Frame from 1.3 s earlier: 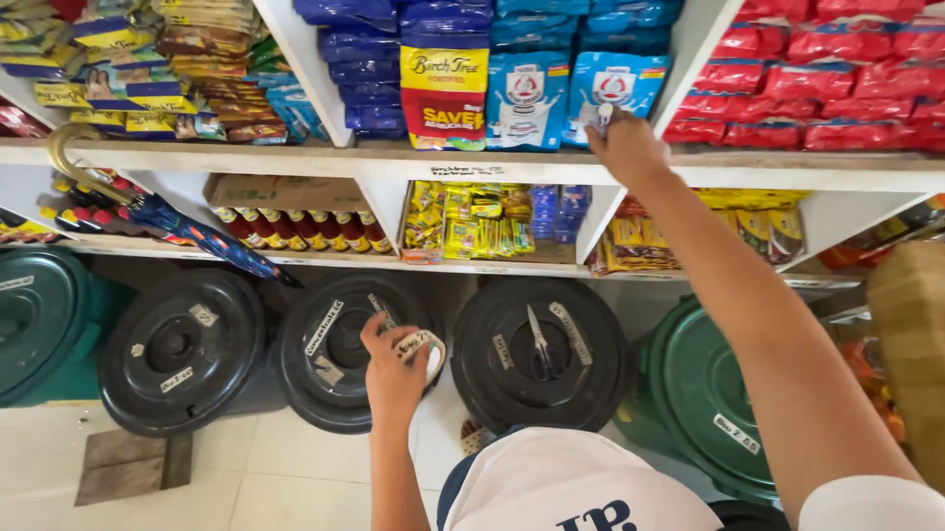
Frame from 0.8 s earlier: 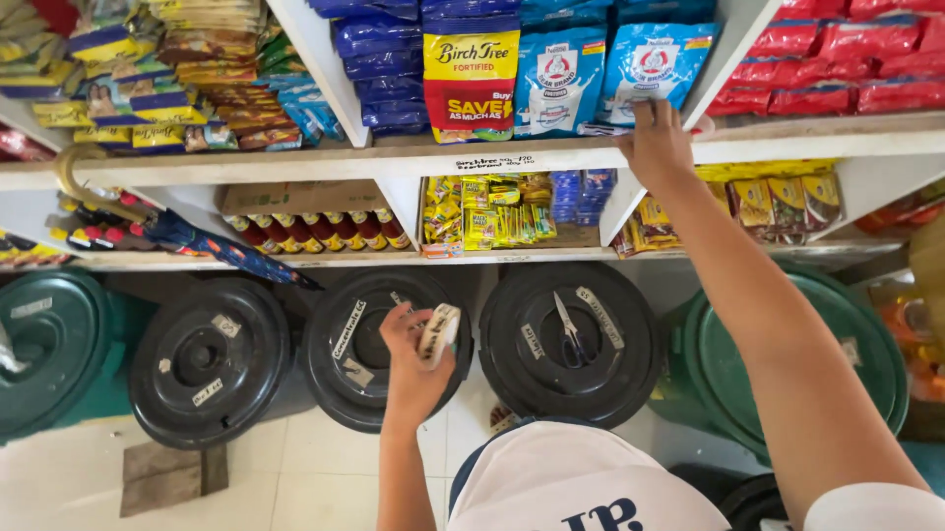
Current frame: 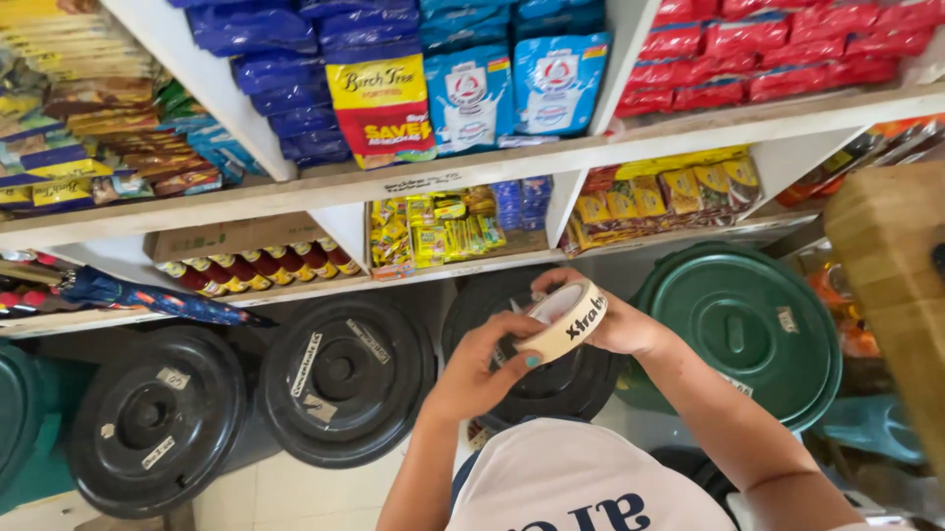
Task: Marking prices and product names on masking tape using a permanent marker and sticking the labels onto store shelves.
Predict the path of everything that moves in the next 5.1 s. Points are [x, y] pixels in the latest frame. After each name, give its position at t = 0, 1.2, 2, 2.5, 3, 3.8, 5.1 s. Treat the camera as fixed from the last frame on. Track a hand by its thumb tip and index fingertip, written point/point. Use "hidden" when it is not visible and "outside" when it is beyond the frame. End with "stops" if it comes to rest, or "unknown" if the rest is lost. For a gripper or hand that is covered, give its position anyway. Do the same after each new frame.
masking tape roll: [561, 322] [651, 254] [605, 261] [588, 273] [671, 258] [743, 214] [782, 294]
left hand: [528, 358]/[536, 328] [680, 289]/[677, 267] [635, 287]/[628, 272] [606, 293]/[594, 275] [638, 262]/[644, 231] [701, 234]/[703, 228] [668, 314]/[668, 303]
right hand: [561, 325]/[540, 289] [710, 260]/[715, 244] [660, 263]/[660, 243] [648, 261]/[650, 246] [704, 279]/[687, 270] [770, 254]/[772, 234] [761, 359]/[784, 302]

